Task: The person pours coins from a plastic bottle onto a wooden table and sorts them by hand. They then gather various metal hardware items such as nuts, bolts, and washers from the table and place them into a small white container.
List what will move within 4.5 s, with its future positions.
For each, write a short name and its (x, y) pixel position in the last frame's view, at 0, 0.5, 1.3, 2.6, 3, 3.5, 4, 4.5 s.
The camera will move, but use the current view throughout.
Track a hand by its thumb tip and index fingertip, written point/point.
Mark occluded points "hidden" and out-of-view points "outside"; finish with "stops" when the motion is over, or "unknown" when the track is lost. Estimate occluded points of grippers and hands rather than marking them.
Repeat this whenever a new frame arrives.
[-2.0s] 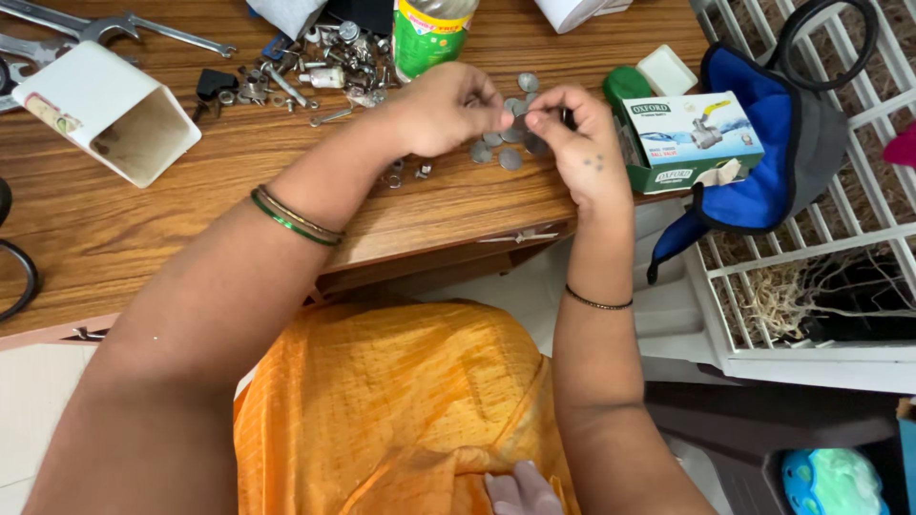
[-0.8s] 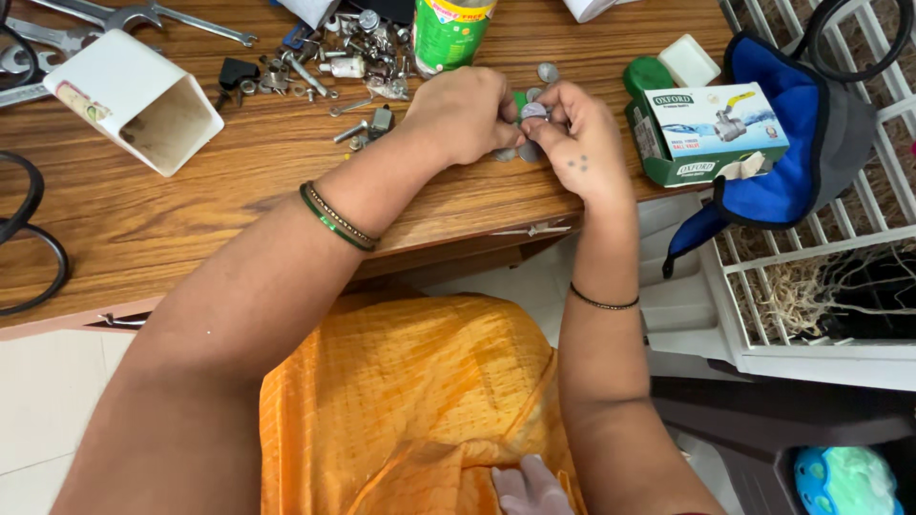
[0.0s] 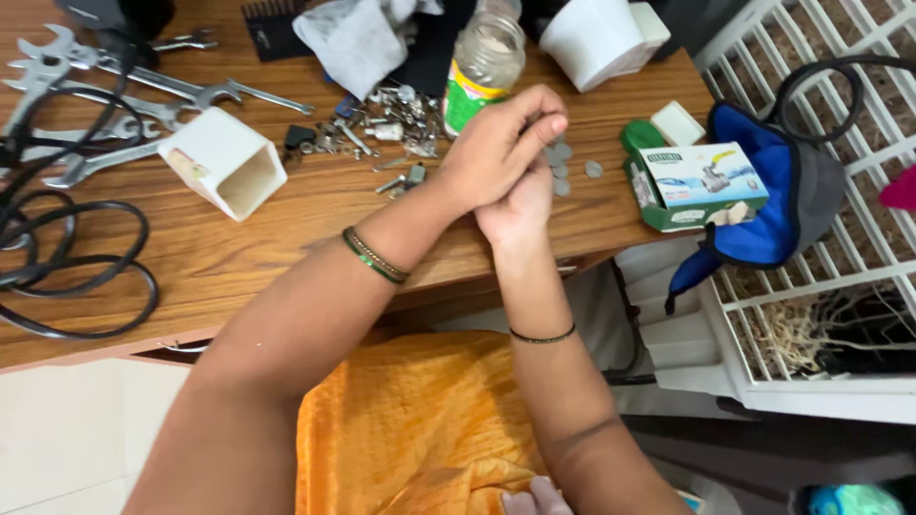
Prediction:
handful of silver coins: (532, 149) (540, 155) (555, 168) stops
small green scrap: (544, 155) (544, 155) (544, 155) (544, 155) (544, 155) (557, 141) (543, 164) (543, 164)
left hand: (563, 121)/(554, 120) (506, 89)/outside (537, 174)/(524, 148) (533, 172)/(523, 156) (542, 160)/(523, 142) (548, 138)/(531, 136) (537, 116)/(545, 118) (532, 190)/(527, 168)
right hand: (543, 125)/(512, 105) outside (561, 150)/(559, 126) (568, 140)/(580, 131) (549, 135)/(548, 124) (582, 126)/(587, 121) (567, 129)/(565, 126) (558, 180)/(560, 170)

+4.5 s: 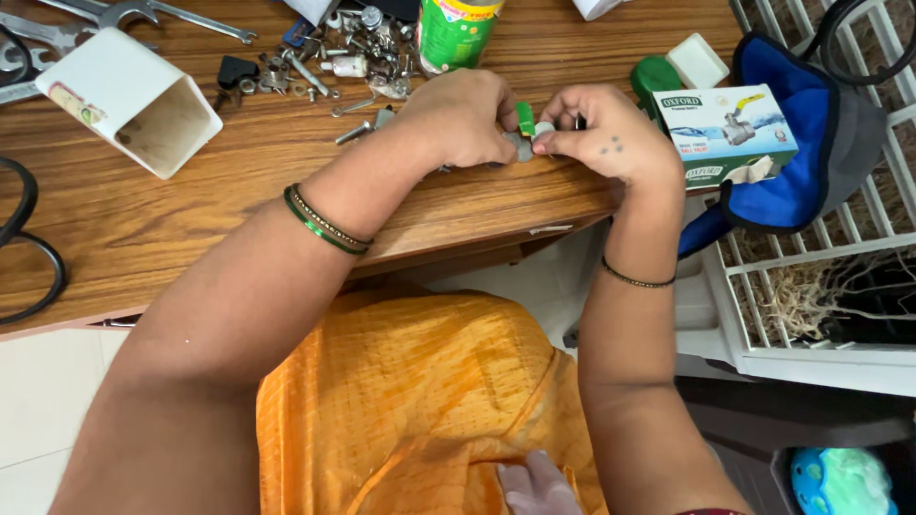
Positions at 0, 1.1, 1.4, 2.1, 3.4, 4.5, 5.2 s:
left hand: (508, 158)/(503, 131) (523, 160)/(507, 136) (526, 163)/(508, 137) (575, 99)/(554, 105) (495, 30)/outside (501, 169)/(497, 143) (544, 160)/(536, 131)
right hand: (539, 145)/(542, 132) (548, 138)/(548, 124) (547, 137)/(553, 129) (552, 97)/(513, 73) outside (558, 174)/(569, 158) (557, 174)/(571, 157)

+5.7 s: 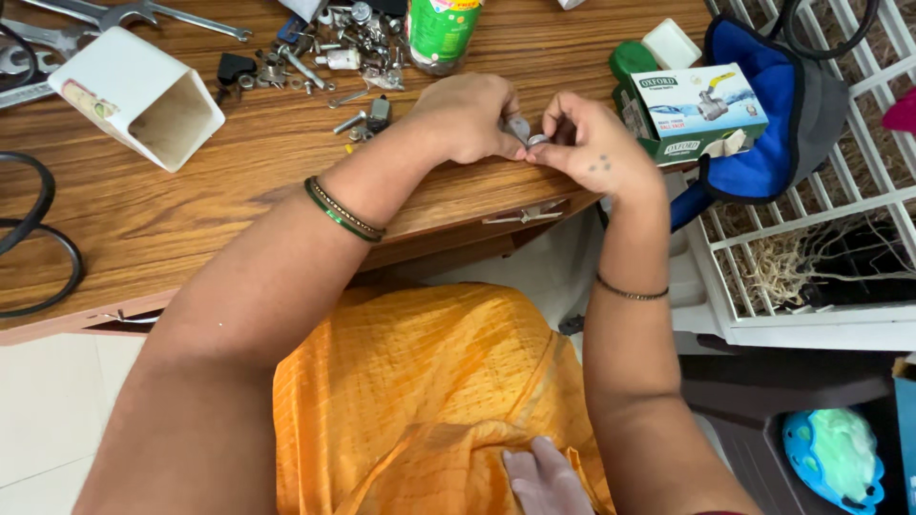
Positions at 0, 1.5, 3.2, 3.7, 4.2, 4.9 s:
clear plastic bottle with green label: (442, 31) outside (516, 17) stops
grey cloth: (302, 7) (302, 7) (711, 139) (580, 114) (499, 98) (499, 98)
left hand: (520, 158)/(504, 124) (456, 38)/outside (618, 145)/(660, 109) unknown
right hand: (533, 152)/(545, 134) (438, 15)/outside (643, 145)/(665, 88) unknown

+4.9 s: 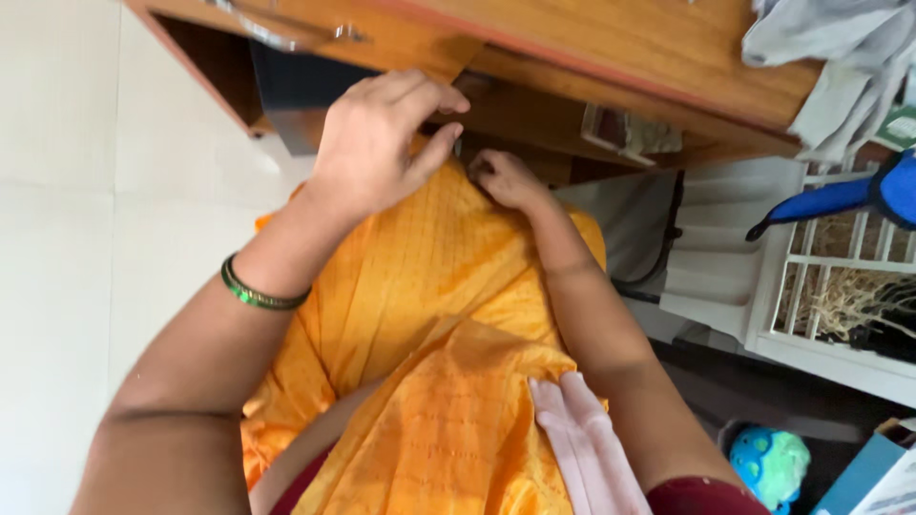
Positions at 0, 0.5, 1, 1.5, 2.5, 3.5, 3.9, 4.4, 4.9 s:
left hand: (453, 129)/(453, 109) outside outside outside outside outside outside outside outside
right hand: (474, 176)/(470, 173) (532, 25)/outside outside outside outside outside outside outside outside

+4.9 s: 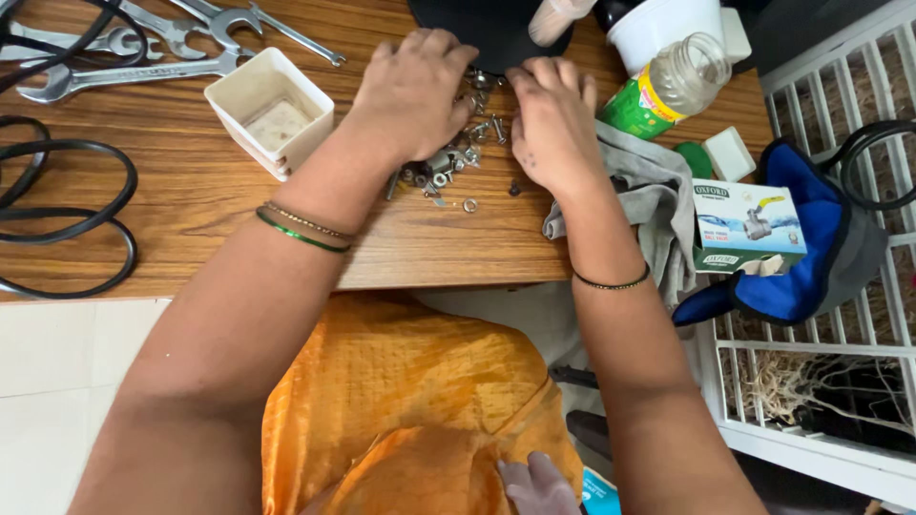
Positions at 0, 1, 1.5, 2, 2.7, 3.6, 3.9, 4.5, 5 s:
left hand: (470, 106)/(468, 45) (474, 125)/(466, 57) (473, 128)/(462, 61) (473, 128)/(460, 61) (462, 124)/(425, 47) (464, 130)/(424, 44) (467, 133)/(422, 43) (469, 137)/(430, 54) (486, 141)/(420, 46)
right hand: (523, 114)/(511, 71) (524, 110)/(503, 77) (520, 101)/(499, 83) (515, 103)/(493, 87) (501, 107)/(472, 69) (490, 87)/(454, 63) (500, 89)/(467, 62) (498, 98)/(481, 85) (497, 98)/(484, 87)

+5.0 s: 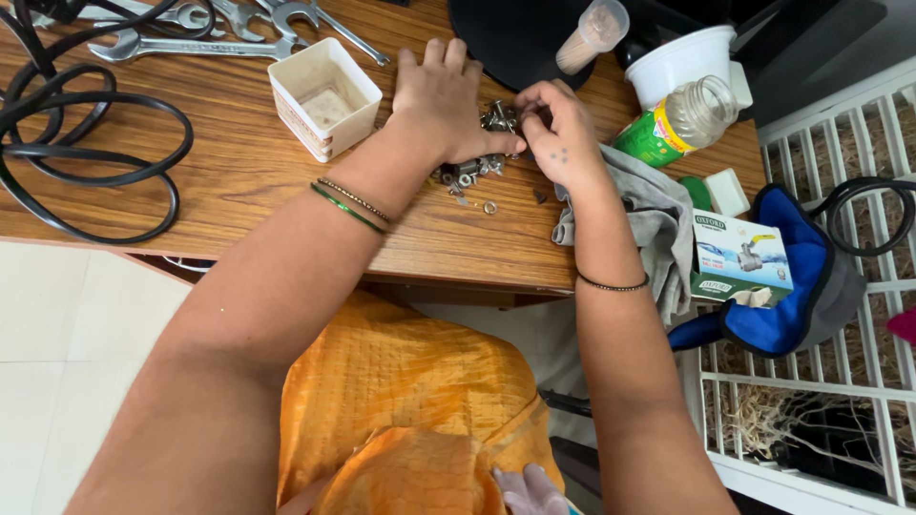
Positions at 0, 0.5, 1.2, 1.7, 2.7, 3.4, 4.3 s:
left hand: (518, 154)/(466, 59) (519, 152)/(467, 62) (502, 121)/(496, 116) (492, 102)/(492, 98) (512, 126)/(511, 89) (522, 91)/(520, 80) (515, 82)/(504, 67)
right hand: (530, 116)/(520, 104) (530, 116)/(521, 103) (539, 120)/(537, 105) (506, 159)/(504, 125) (517, 99)/(526, 90) (538, 85)/(546, 82) (510, 114)/(504, 87)

